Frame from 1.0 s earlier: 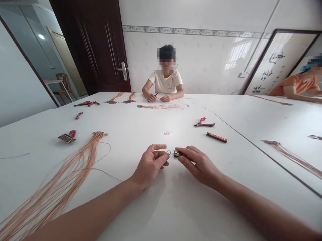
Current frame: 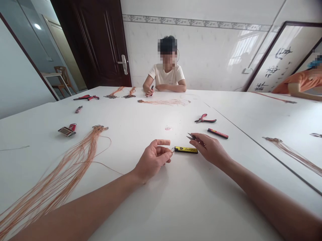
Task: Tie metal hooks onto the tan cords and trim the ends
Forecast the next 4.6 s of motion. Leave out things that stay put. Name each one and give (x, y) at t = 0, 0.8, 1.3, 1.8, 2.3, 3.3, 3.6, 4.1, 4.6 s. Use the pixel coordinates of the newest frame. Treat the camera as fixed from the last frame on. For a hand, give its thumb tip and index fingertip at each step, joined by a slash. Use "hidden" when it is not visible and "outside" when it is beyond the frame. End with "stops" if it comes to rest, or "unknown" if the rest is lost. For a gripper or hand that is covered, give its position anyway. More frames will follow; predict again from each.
pink-handled thread snips: (196, 139) (200, 139) (199, 141) (205, 146) stops
yellow and black lighter: (186, 150) (186, 150) (186, 150) (183, 149) (183, 152) (180, 157) (179, 157) (185, 153) (187, 154)
right hand: (192, 141)/(190, 138) (195, 140)/(193, 138) (195, 142)/(194, 141) (188, 151)/(179, 146) (184, 148)/(183, 160) (179, 149)/(184, 164) (179, 150)/(183, 166) (181, 154)/(188, 158) (184, 152)/(180, 154)

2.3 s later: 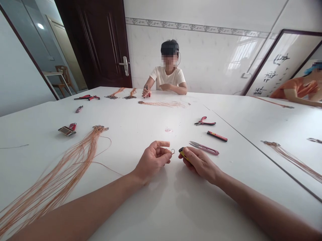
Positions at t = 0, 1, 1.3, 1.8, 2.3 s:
yellow and black lighter: (184, 154) (181, 159) (179, 159) (186, 155) (187, 156)
right hand: (184, 150)/(183, 162) (180, 151)/(184, 167) (179, 152)/(183, 168) (181, 156)/(188, 160) (184, 155)/(181, 156)

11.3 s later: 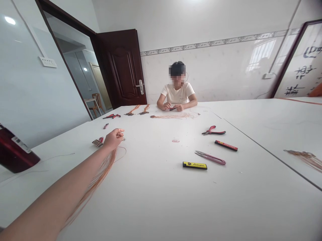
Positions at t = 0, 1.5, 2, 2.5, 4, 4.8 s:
tan cord with metal hook: hidden (118, 122) (174, 142) (170, 154) (165, 150) (169, 154)
left hand: (123, 138)/(124, 131) (120, 122)/(115, 119) (170, 145)/(166, 132) (168, 157)/(165, 148) (165, 152)/(163, 148) (168, 155)/(167, 151)

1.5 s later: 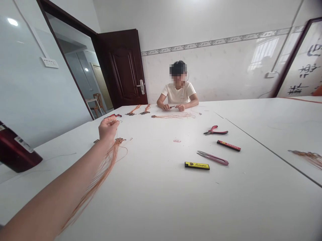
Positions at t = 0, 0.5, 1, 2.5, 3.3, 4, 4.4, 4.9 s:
pink-handled thread snips: (213, 158) (213, 158) (213, 158) (213, 158) (213, 158) (195, 146) (180, 157) (180, 157)
tan cord with metal hook: (120, 122) (176, 142) (172, 154) (167, 150) (171, 154) (171, 155) (174, 157) (174, 158)
left hand: (121, 122)/(117, 118) (173, 145)/(168, 132) (170, 157)/(167, 147) (167, 152)/(165, 148) (170, 155)/(168, 151) (171, 157)/(170, 153) stops

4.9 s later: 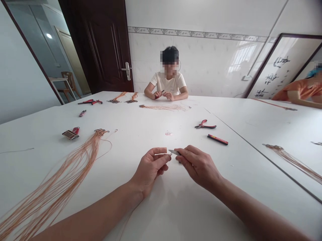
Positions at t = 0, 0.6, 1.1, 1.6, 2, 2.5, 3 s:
pink-handled thread snips: (180, 155) (197, 147) (202, 149) stops
yellow and black lighter: (190, 160) (190, 160) (188, 154) (181, 154) (185, 161) (183, 164) (185, 156)
left hand: (169, 156)/(166, 151) (171, 157)/(168, 152) (170, 157)/(167, 152) (168, 155)/(166, 149) (171, 158)/(168, 149) (173, 161)/(170, 152) (173, 163)/(171, 153)
right hand: (181, 157)/(175, 151) (195, 145)/(194, 143) (183, 158)/(187, 156) (180, 157)/(183, 162) (183, 150)/(185, 171) (181, 155)/(187, 172) (180, 155)/(185, 161)

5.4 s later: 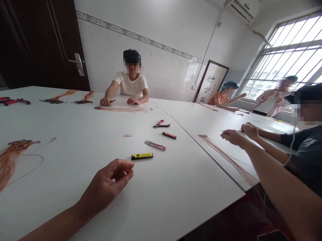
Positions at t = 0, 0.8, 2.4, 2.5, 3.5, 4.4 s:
pink-handled thread snips: (155, 145) (155, 145) (155, 145) (155, 145) (148, 147) (154, 147)
tan cord with metal hook: (53, 139) (53, 139) hidden hidden (126, 156) (126, 156)
left hand: (133, 173)/(132, 169) (131, 182)/(134, 175) unknown
right hand: (219, 134)/(221, 133) (187, 132)/(187, 135) (141, 158)/(138, 159) (141, 158)/(138, 158) (145, 153)/(144, 154) (155, 148)/(154, 149)

